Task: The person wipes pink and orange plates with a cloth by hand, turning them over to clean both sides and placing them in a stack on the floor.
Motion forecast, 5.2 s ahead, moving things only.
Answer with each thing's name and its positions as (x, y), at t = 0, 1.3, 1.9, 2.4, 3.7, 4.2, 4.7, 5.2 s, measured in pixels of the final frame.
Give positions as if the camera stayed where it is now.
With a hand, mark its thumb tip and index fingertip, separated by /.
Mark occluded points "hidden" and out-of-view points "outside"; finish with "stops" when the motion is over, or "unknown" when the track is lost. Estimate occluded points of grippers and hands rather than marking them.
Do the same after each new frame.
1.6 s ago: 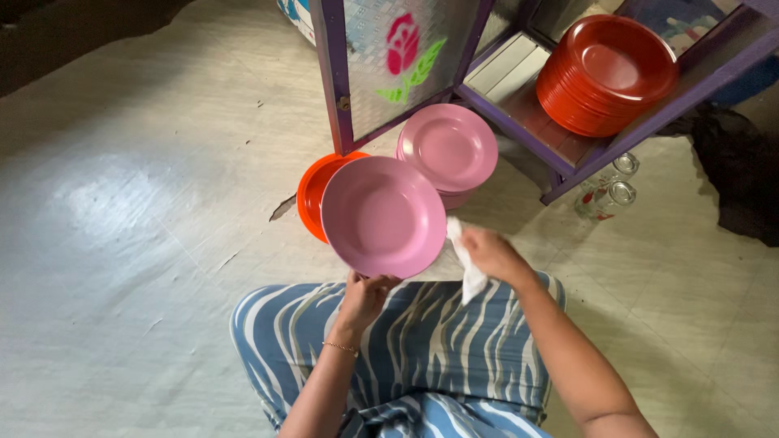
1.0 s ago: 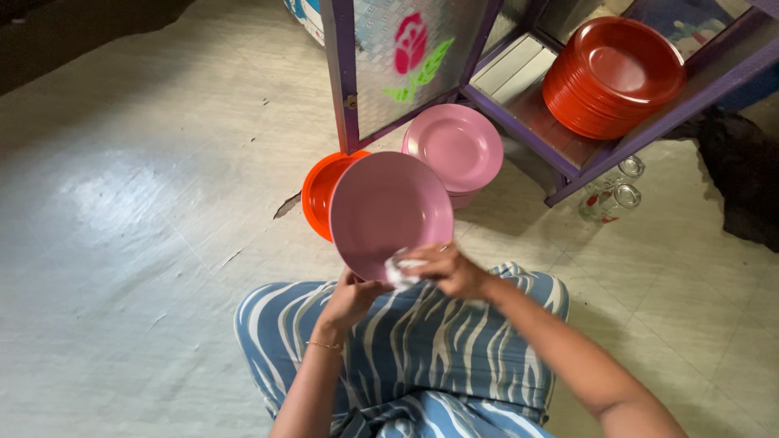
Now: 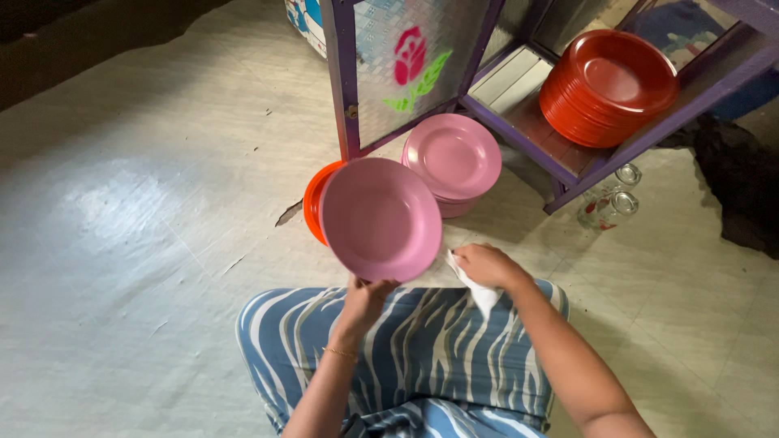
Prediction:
pink plastic plate: (381, 221) (437, 238) (409, 208) (421, 212) (412, 215) (418, 223) (400, 189) (432, 220)
white wiping cloth: (476, 287) (439, 171) (473, 186) (462, 159) (478, 186) (455, 172) (412, 329) (406, 178)
left hand: (389, 280)/(379, 256) (419, 229)/(432, 229) (352, 223)/(368, 225) (386, 229)/(400, 238) (346, 229)/(365, 230) (372, 233)/(386, 248) (333, 222)/(354, 222) (372, 225)/(387, 227)
right hand: (462, 245)/(462, 246) (440, 198)/(439, 188) (480, 220)/(478, 193) (468, 174)/(461, 162) (475, 213)/(468, 207) (463, 183)/(457, 159) (407, 286)/(403, 278) (410, 211)/(401, 180)

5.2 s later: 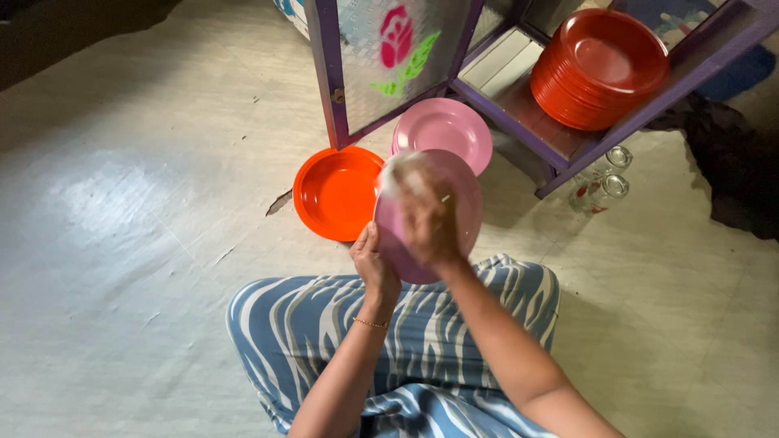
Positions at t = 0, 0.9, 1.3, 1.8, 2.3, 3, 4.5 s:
pink plastic plate: (427, 217) (423, 227) (397, 209) (427, 223) (403, 212) (410, 218) (431, 217)
white wiping cloth: (400, 174) (400, 185) (435, 260) (415, 173) (434, 221) (454, 179) (367, 223)
left hand: (367, 222)/(383, 224) (370, 232)/(386, 231) (340, 231)/(363, 230) (378, 228)/(391, 226) (335, 230)/(354, 216) (360, 234)/(381, 236) (374, 233)/(377, 222)
right hand: (405, 207)/(395, 177) (418, 214)/(404, 186) (446, 245)/(441, 245) (423, 195)/(417, 188) (441, 244)/(428, 227) (454, 190)/(444, 189) (391, 246)/(373, 222)

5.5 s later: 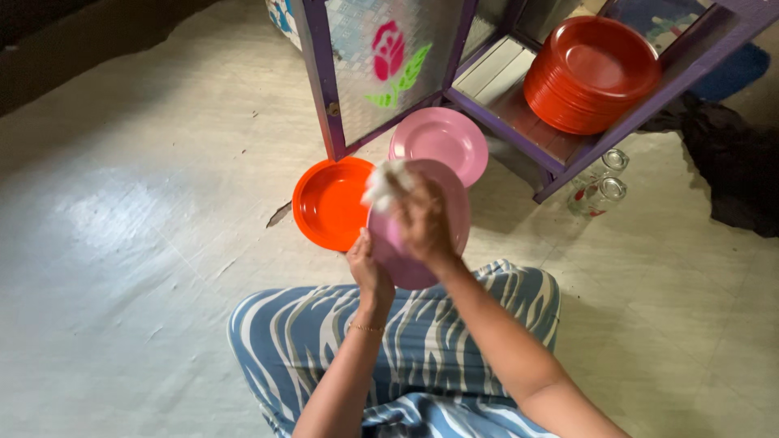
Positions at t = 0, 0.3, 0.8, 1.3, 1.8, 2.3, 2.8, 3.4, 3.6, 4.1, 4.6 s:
pink plastic plate: (419, 224) (388, 205) (421, 229) (386, 205) (416, 222) (457, 173) (446, 147) stops
white wiping cloth: (383, 186) (388, 260) (368, 229) (426, 243) (406, 187) (474, 217) (468, 221) (442, 228) (444, 218) (367, 263) (360, 281)
orange plastic plate: (336, 203) (336, 203) (336, 203) (336, 203) (336, 203) (336, 203) (336, 203) (349, 182) (350, 195) (385, 211) (422, 229)
left hand: (362, 233)/(378, 230) (323, 232)/(342, 216) (366, 239)/(378, 234) (330, 241)/(349, 227) (366, 232)/(384, 232) (452, 210)/(462, 195) (401, 197)/(391, 175) (313, 215)/(296, 214) (333, 225)/(325, 218) (384, 287)/(383, 259) (396, 307)/(395, 279)
right hand: (397, 201)/(389, 174) (404, 267)/(384, 258) (390, 245)/(372, 223) (420, 258)/(434, 233) (408, 201)/(414, 173) (492, 180)/(477, 174) (481, 208)/(471, 203) (451, 216)/(436, 210) (450, 203)/(437, 197) (394, 272)/(376, 261) (378, 304)/(357, 289)

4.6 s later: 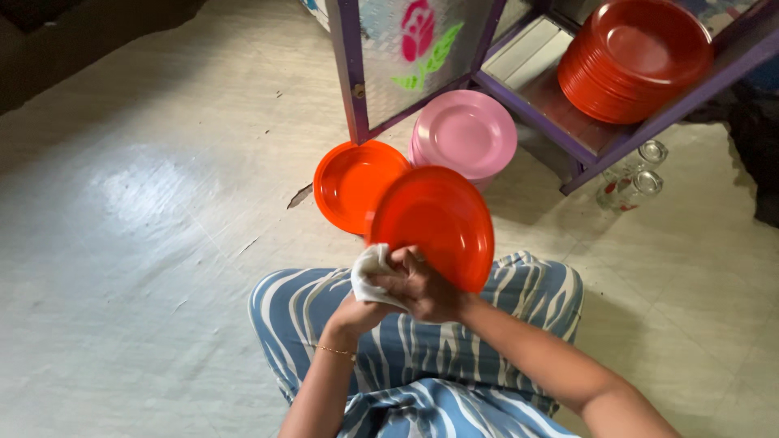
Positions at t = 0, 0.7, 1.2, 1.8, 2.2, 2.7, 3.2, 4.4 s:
white wiping cloth: (370, 274) (450, 282) (373, 273) (369, 275) (463, 199) (453, 217) (431, 256) (463, 229)
orange plastic plate: (432, 231) (374, 220) (410, 226) (441, 251) (416, 239) (401, 241) (385, 237) (401, 232)
left hand: (406, 300)/(406, 273) (391, 278)/(387, 261) (401, 300)/(407, 276) (409, 313)/(415, 282) (415, 301)/(411, 270) (403, 297)/(406, 272) (386, 296)/(388, 270) (406, 292)/(405, 269)
right hand: (387, 298)/(366, 282) (446, 270)/(442, 273) (400, 286)/(377, 271) (384, 307)/(366, 274) (459, 210)/(466, 192) (463, 209)/(465, 187) (458, 269)/(430, 259) (475, 211)/(475, 187)

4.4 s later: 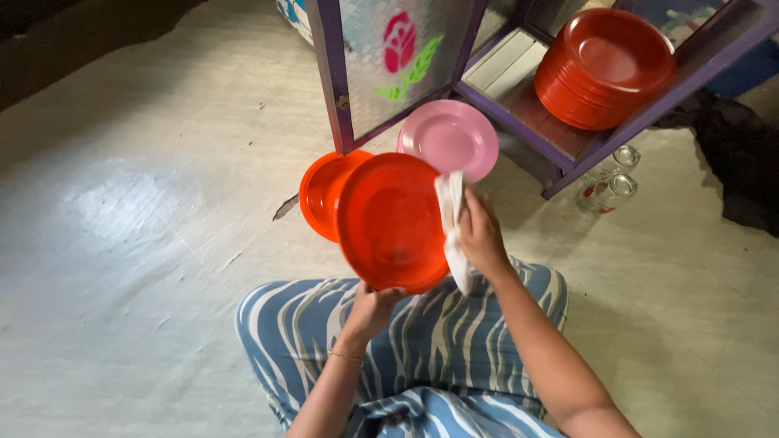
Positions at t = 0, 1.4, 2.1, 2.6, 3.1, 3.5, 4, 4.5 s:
white wiping cloth: (453, 225) (429, 181) (432, 188) (444, 232) (375, 237) (457, 218) (439, 185) (433, 242)
orange plastic plate: (397, 223) (417, 243) (431, 228) (411, 236) (450, 255) (409, 228) (423, 224) (397, 225)
left hand: (399, 290)/(397, 267) (416, 308)/(413, 277) (428, 297)/(426, 277) (396, 302)/(399, 274) (417, 315)/(421, 279) (417, 295)/(413, 272) (416, 293)/(420, 276) (389, 288)/(389, 272)
right hand: (464, 207)/(463, 183) (430, 193)/(435, 172) (427, 215)/(430, 185) (464, 243)/(445, 230) (397, 252)/(366, 245) (455, 231)/(466, 209) (441, 206)/(438, 160) (462, 250)/(426, 251)

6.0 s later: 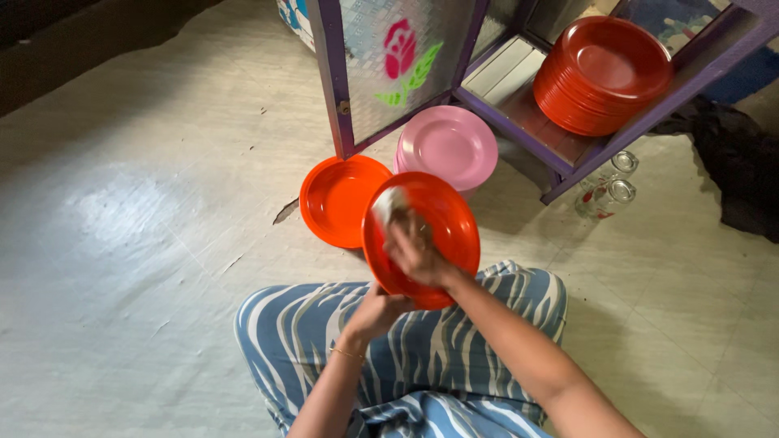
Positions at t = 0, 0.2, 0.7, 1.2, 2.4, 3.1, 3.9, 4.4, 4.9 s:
white wiping cloth: (391, 207) (390, 270) (509, 172) (372, 225) (427, 259) (390, 205) (385, 183) (424, 324) (457, 171)
orange plastic plate: (421, 240) (403, 229) (429, 230) (409, 210) (390, 197) (400, 208) (417, 234) (385, 196) (402, 213)
left hand: (406, 297)/(408, 272) (371, 271)/(386, 259) (369, 222)/(385, 236) (346, 219)/(367, 218) (339, 223)/(356, 248) (335, 221)/(362, 236) (362, 229)/(375, 256) (321, 221)/(342, 247) (333, 227)/(351, 248)
right hand: (389, 246)/(389, 218) (412, 313)/(391, 270) (494, 179)/(499, 164) (391, 268)/(375, 249) (434, 236)/(440, 216) (388, 242)/(381, 212) (400, 209)/(397, 187) (419, 286)/(416, 271) (458, 176)/(457, 160)

